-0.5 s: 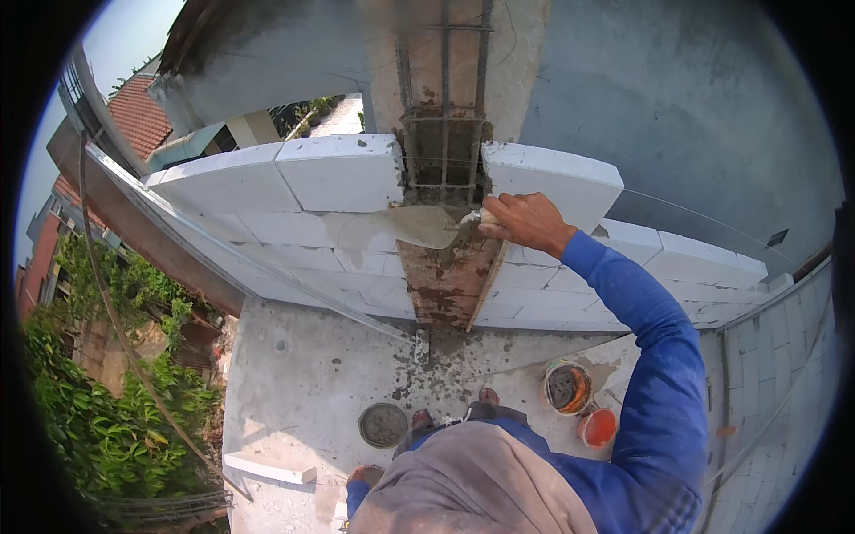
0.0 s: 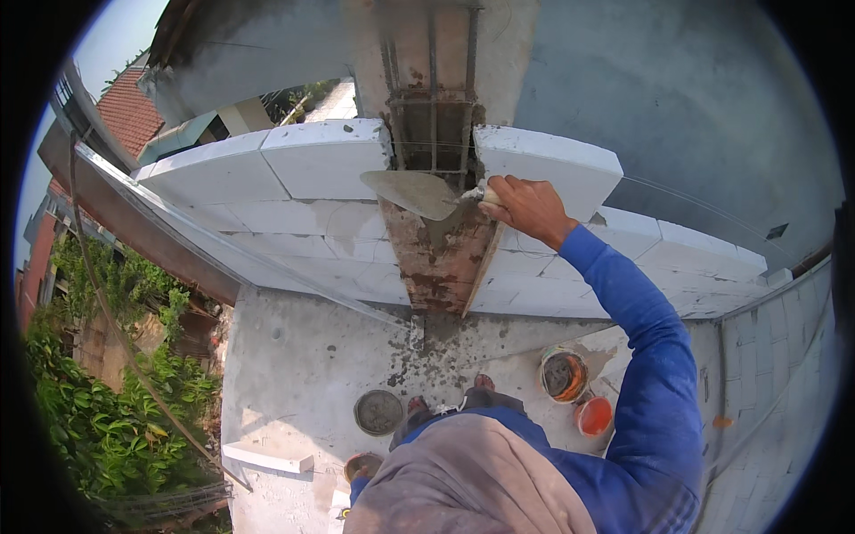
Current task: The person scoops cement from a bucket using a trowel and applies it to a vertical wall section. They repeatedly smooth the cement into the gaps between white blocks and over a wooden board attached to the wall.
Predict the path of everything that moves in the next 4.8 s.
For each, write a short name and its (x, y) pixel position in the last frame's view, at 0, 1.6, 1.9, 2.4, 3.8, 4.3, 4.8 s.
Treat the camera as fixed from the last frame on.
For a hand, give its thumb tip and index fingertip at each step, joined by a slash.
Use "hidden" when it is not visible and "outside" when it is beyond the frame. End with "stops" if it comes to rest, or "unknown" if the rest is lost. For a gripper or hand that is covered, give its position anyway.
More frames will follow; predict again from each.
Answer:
steel trowel with wooden handle: (434, 195) (433, 212) (417, 274) (460, 209) (447, 210) (542, 194) (757, 246)
left hand: (364, 452)/(355, 454) (375, 461)/(365, 462) (377, 463)/(367, 463) (380, 460)/(370, 461) (381, 454)/(371, 458) (370, 461)/(359, 463) (326, 387)/(315, 387)
right hand: (483, 203)/(498, 185) (484, 205)/(502, 191) (471, 264)/(483, 241) (501, 219)/(515, 202) (491, 217)/(508, 199) (571, 231)/(585, 226) (744, 296)/(730, 275)

